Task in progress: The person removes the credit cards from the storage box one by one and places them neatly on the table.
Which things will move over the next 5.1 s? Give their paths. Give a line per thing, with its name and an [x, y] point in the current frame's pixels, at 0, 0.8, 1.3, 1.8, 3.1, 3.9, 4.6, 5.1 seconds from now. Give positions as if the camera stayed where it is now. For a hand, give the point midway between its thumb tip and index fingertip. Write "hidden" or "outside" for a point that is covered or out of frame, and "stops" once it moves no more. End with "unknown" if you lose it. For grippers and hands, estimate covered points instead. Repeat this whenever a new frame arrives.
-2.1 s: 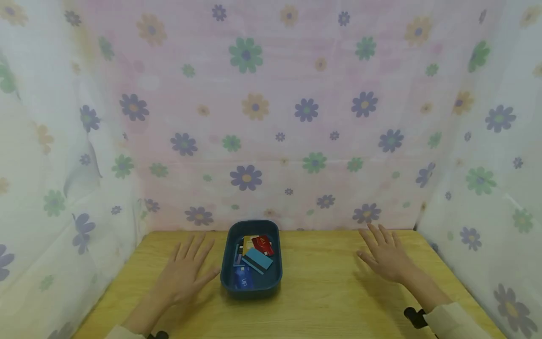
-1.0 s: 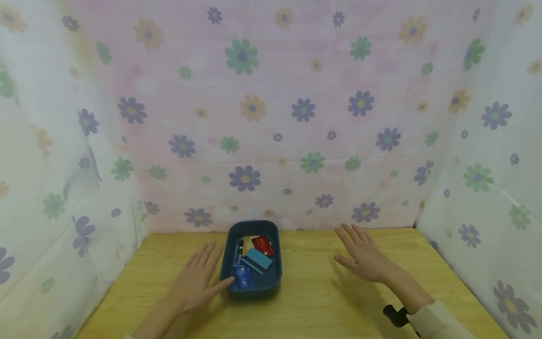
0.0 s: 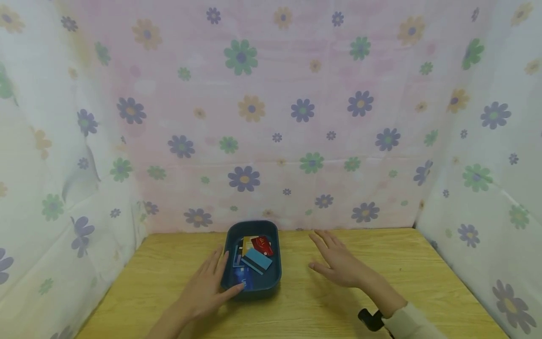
light blue card with black stripe: [257, 261] [257, 261] [257, 261] [256, 261] [250, 261] [246, 261] stops
right hand: [303, 247] [283, 250] [263, 254] [251, 258] [251, 264] [247, 258] [244, 252] [243, 252]

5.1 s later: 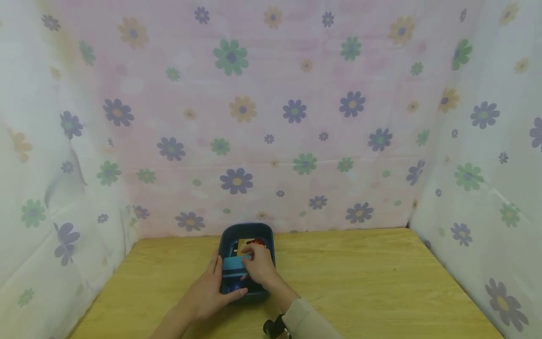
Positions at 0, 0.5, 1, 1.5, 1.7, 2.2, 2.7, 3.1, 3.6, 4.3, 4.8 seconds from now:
light blue card with black stripe: [236, 266] [235, 261] [237, 258] [248, 252] [253, 252] [261, 251] [266, 250] [274, 249] [285, 246] [293, 240] [291, 241]
right hand: [236, 255] [236, 255] [240, 250] [252, 244] [256, 244] [263, 242] [269, 241] [277, 241] [288, 238] [296, 234] [295, 235]

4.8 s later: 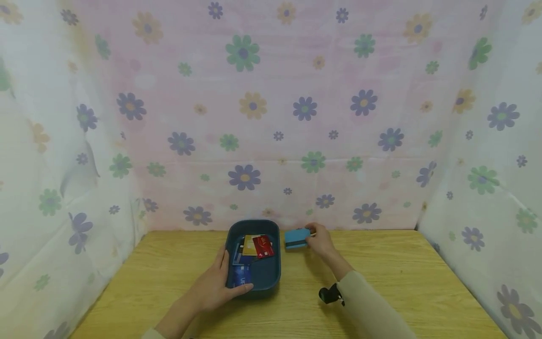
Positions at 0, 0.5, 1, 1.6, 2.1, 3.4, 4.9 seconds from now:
right hand: [301, 233] [301, 236] [296, 238] [294, 236] [294, 240] [293, 236] [257, 248]

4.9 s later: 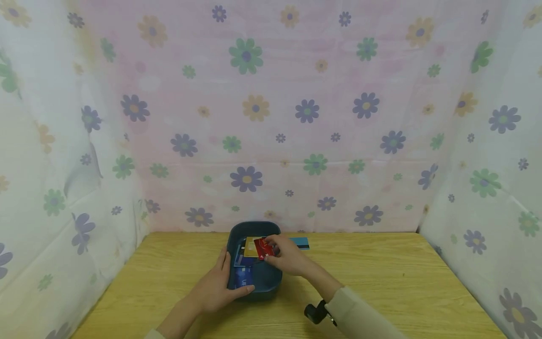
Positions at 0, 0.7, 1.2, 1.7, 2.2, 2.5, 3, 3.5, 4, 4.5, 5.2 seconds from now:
red credit card: [264, 248] [258, 244] [254, 248] [250, 253] [246, 261] [245, 262] [244, 263] [246, 264] [247, 264] [249, 264] [253, 259]
right hand: [259, 249] [248, 249] [250, 252] [246, 258] [244, 261] [241, 256] [240, 257] [245, 258] [245, 256] [246, 254] [250, 248]

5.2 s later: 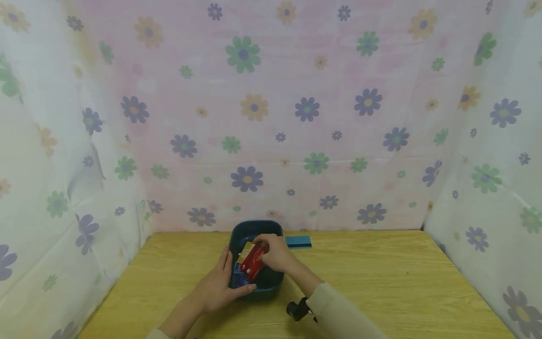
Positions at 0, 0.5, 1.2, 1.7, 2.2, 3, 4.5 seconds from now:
red credit card: [254, 261] [261, 256] [271, 251] [280, 250] [286, 248] [295, 247] [325, 241]
right hand: [251, 250] [258, 248] [270, 242] [279, 241] [285, 244] [293, 242] [324, 237]

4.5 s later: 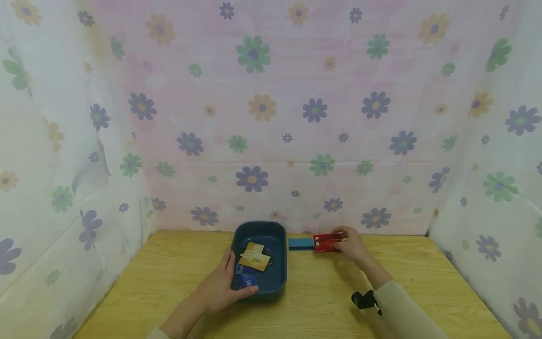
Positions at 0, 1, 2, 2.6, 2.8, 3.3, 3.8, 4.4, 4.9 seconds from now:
right hand: [328, 239] [328, 242] [326, 242] [327, 243] [327, 244] [327, 244] [324, 237] [308, 245] [290, 253]

